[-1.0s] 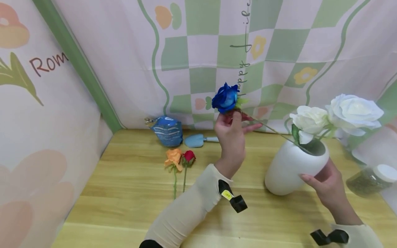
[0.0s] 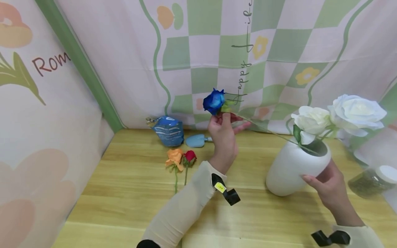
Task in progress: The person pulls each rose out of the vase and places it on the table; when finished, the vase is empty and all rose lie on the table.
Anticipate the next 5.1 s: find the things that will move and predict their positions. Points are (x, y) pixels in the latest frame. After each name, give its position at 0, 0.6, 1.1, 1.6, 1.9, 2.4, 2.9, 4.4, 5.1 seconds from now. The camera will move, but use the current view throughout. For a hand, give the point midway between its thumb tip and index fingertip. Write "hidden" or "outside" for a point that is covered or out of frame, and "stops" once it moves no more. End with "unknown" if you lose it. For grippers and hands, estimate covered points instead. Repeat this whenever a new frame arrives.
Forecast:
dark blue rose: (215, 102) (219, 105) (227, 116) (225, 140) (217, 145) (206, 151) (204, 156) (199, 155) (203, 155)
left hand: (239, 110) (241, 117) (242, 131) (236, 156) (227, 160) (215, 166) (210, 166) (205, 168) (214, 163)

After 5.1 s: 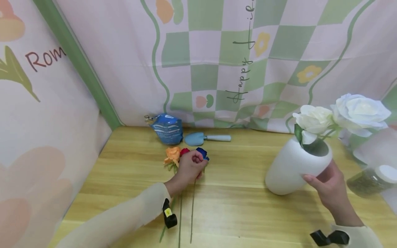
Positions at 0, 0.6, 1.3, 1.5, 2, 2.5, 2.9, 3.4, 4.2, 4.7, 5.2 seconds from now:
white rose with green leaves: (313, 120) (313, 120) (313, 120) (313, 120) (313, 120) (312, 120) (314, 118) (317, 116) (319, 112) (318, 106) (312, 99)
left hand: (213, 162) (250, 155) (294, 147) (299, 140) (315, 138) (315, 139) (314, 139) (317, 133) (319, 130) (317, 126) (314, 117)

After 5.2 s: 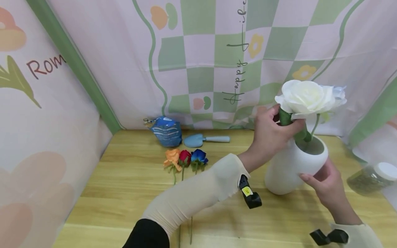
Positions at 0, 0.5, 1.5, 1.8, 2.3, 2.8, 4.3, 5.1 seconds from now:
white rose with green leaves: (305, 98) (298, 94) (279, 85) (273, 82) (263, 81) (247, 79) (222, 72) (197, 62)
left hand: (308, 116) (303, 112) (290, 103) (286, 99) (279, 97) (266, 93) (243, 83) (220, 73)

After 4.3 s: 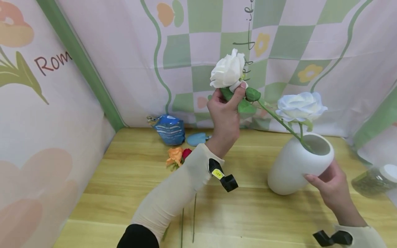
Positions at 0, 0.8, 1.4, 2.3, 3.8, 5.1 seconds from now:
white rose with green leaves: (228, 71) (203, 60) (213, 77) (220, 114) (217, 152) (219, 158)
left hand: (249, 82) (227, 71) (231, 87) (233, 125) (224, 167) (221, 170)

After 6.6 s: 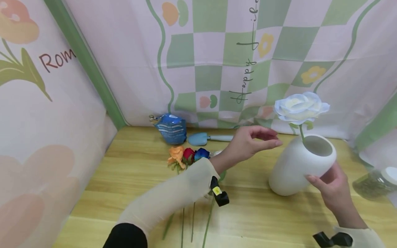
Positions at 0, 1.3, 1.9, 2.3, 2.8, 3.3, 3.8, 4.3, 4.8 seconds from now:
pale blue rose: (301, 107) (303, 109) (304, 116) (298, 117) (297, 112) (300, 110) (307, 103) (293, 91) (273, 84)
left hand: (287, 140) (315, 130) (313, 129) (308, 133) (307, 129) (309, 129) (314, 125) (308, 115) (297, 106)

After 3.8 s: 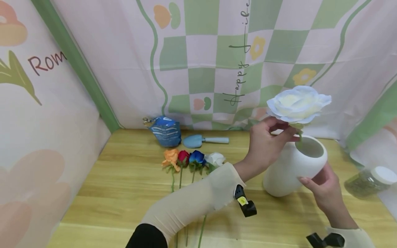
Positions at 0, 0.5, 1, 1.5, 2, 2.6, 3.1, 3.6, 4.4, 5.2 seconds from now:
pale blue rose: (298, 104) (285, 93) (266, 86) (243, 81) (226, 74) (208, 78) (199, 82) (190, 84) (203, 92) (235, 136)
left hand: (305, 126) (299, 116) (288, 108) (271, 99) (256, 89) (235, 86) (227, 87) (216, 89) (225, 104) (247, 153)

